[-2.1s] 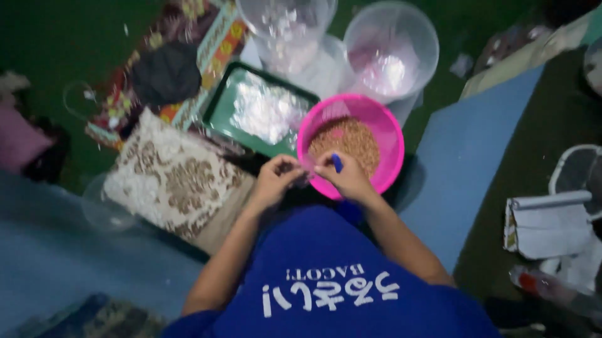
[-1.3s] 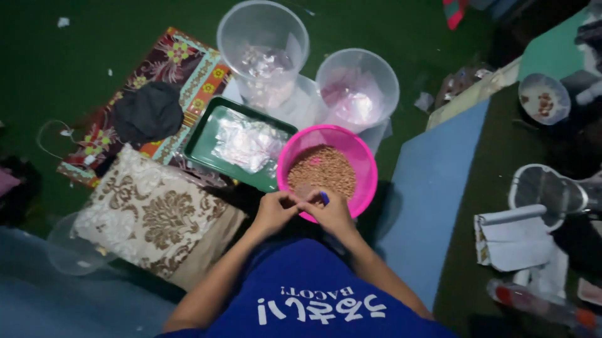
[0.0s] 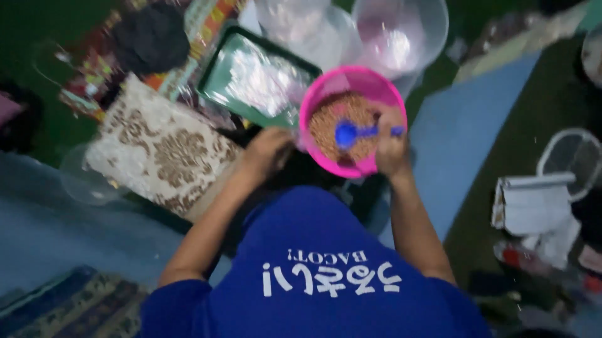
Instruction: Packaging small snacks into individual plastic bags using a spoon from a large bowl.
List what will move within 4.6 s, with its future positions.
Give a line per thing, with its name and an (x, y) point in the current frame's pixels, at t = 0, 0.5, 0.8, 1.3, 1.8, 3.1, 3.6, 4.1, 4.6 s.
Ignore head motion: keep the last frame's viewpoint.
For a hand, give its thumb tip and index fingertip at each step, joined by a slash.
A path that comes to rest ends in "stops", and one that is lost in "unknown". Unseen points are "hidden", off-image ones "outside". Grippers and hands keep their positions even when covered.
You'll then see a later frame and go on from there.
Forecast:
blue plastic spoon: (365, 132) (346, 105) (360, 109) (421, 116) (428, 115) (392, 154) (382, 153) (376, 156) (485, 117)
small clear plastic bag: (297, 141) (295, 128) (298, 119) (348, 106) (360, 104) (368, 146) (358, 149) (337, 158) hidden
left hand: (293, 146)/(294, 143) (286, 134)/(287, 127) (288, 126)/(290, 120) (341, 111)/(345, 104) (352, 111)/(357, 101) (357, 144)/(361, 136) (354, 152)/(355, 145) (335, 158)/(333, 154) (299, 151)/(299, 139)
right hand: (375, 113)/(368, 114) (348, 120)/(349, 105) (372, 120)/(369, 111) (428, 130)/(427, 117) (436, 129)/(432, 115) (371, 151)/(380, 136) (360, 153)/(359, 148) (343, 158)/(344, 157) (555, 120)/(546, 108)

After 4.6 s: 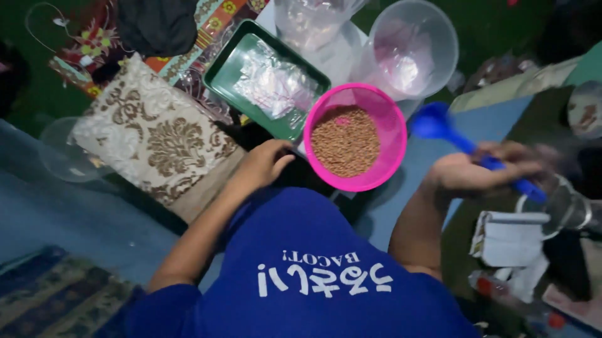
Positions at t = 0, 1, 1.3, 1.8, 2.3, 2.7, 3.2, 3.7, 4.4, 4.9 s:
blue plastic spoon: (470, 150) (335, 121) (334, 118) (317, 106) (340, 132) (347, 157) (338, 144) (331, 154) (345, 104) (332, 84)
small clear plastic bag: hidden hidden hidden (246, 81) (299, 121) (307, 150) (310, 130) (292, 131) (286, 116) (280, 111)
left hand: (291, 160)/(292, 149) (254, 74)/(251, 63) (254, 70)/(250, 65) (247, 81)/(237, 79) (301, 134)/(288, 109) (300, 149)/(300, 146) (313, 152)/(311, 146) (286, 143)/(289, 136) (282, 130)/(285, 115) (271, 117)/(273, 109)
right hand: (533, 163)/(526, 150) (319, 120)/(323, 119) (317, 117)/(321, 116) (291, 113)/(305, 86) (315, 126)/(320, 120) (312, 147)/(314, 142) (312, 145)/(319, 140) (301, 137)/(304, 140) (359, 99)/(346, 95) (330, 92)/(330, 79)

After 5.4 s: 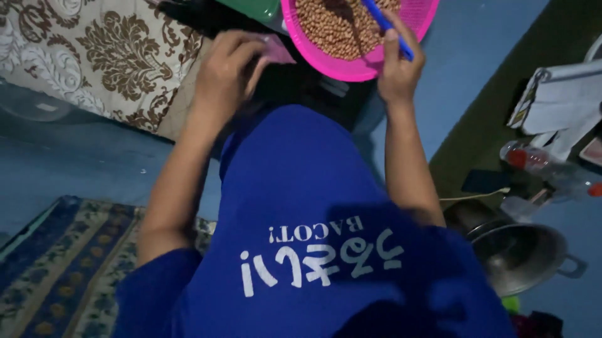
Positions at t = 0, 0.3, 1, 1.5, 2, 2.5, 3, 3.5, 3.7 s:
blue plastic spoon: (381, 19) (398, 39) (361, 23) (410, 31) (431, 49) (388, 60) (349, 88) (344, 95) (353, 96)
small clear plastic bag: (275, 50) (285, 31) (302, 34) (288, 42) (321, 19) (319, 14) (317, 85) (312, 92) (321, 91)
left hand: (267, 59)/(266, 49) (284, 44)/(287, 33) (296, 43)/(300, 38) (284, 54)/(286, 47) (310, 26)/(312, 4) (312, 22)/(313, 11) (310, 96)/(313, 86) (305, 96)/(305, 91) (319, 95)/(315, 90)
right hand: (387, 34)/(385, 14) (403, 53)/(403, 30) (360, 41)/(361, 21) (410, 37)/(406, 17) (439, 73)/(441, 47) (391, 102)/(392, 79) (324, 96)/(326, 84) (315, 97)/(317, 92) (326, 95)/(330, 94)

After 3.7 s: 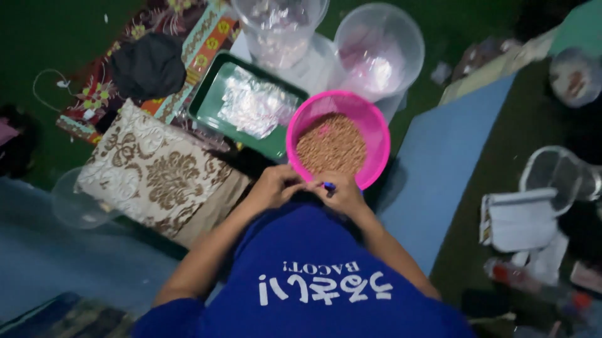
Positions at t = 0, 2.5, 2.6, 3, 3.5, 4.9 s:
blue plastic spoon: (329, 188) (323, 147) (319, 147) (332, 174) (344, 172) (343, 179)
small clear plastic bag: hidden hidden hidden (301, 155) (314, 168) (307, 175)
right hand: (310, 187)/(313, 187) (304, 149)/(306, 144) (301, 156)/(300, 146) (305, 158)/(309, 144) (313, 174)/(314, 151) (312, 176)/(316, 175)

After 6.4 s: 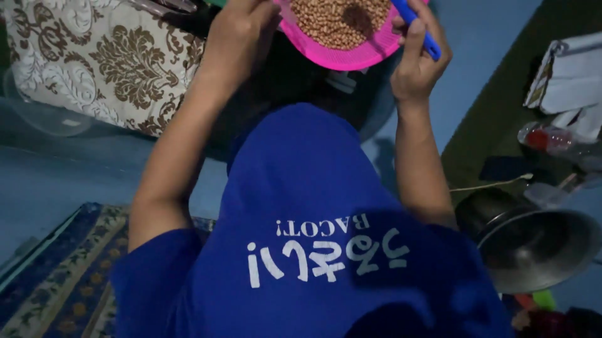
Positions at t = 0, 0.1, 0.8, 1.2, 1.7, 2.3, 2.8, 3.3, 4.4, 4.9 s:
blue plastic spoon: (410, 19) (415, 22) (417, 16) (361, 34) (391, 65) (350, 81) (352, 79) outside (355, 72) (336, 58)
small clear plastic bag: (285, 11) (299, 10) (306, 1) outside (319, 51) (319, 80) (323, 92) outside hidden hidden
left hand: (276, 21)/(278, 12) (289, 16)/(292, 5) unknown
right hand: (414, 25)/(409, 0) (425, 28)/(419, 5) (426, 24)/outside (369, 71)/(371, 48) (371, 64)/(373, 55) (326, 83)/(326, 75) (327, 84)/(328, 82) outside (304, 69)/(307, 69) (285, 55)/(288, 52)

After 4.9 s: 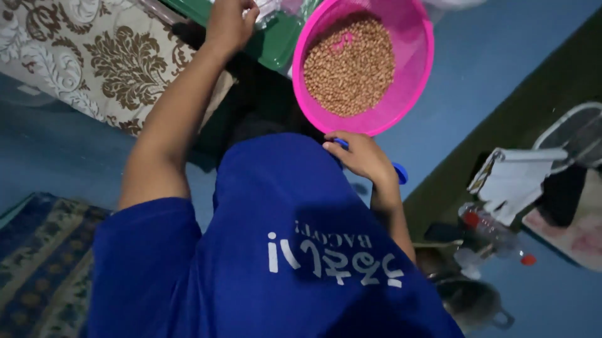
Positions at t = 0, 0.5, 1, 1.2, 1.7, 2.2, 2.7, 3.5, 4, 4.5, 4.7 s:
blue plastic spoon: (371, 160) (356, 136) (366, 143) (351, 154) (363, 155) (366, 151) (397, 91) (381, 115) (414, 130) (436, 145) (431, 147)
small clear plastic bag: hidden (326, 132) (335, 132) (323, 137) (319, 126) (316, 146) (302, 130) (299, 125) (321, 107) (347, 100) (346, 100)
left hand: (253, 11)/(252, 9) (313, 134)/(313, 131) (319, 137)/(319, 132) (317, 141)/(317, 135) (312, 126)/(307, 125) (284, 154)/(310, 141) (287, 144)/(295, 134) (293, 131)/(295, 127) (313, 111)/(319, 107) (336, 96)/(345, 90) (338, 97)/(341, 90)
right hand: (330, 145)/(329, 137) (322, 143)/(330, 117) (333, 136)/(349, 136) (321, 142)/(331, 137) (327, 138)/(333, 140) (328, 153)/(329, 149) (408, 105)/(403, 91) (384, 123)/(382, 108) (416, 139)/(417, 120) (438, 154)/(440, 137) (434, 158)/(436, 140)

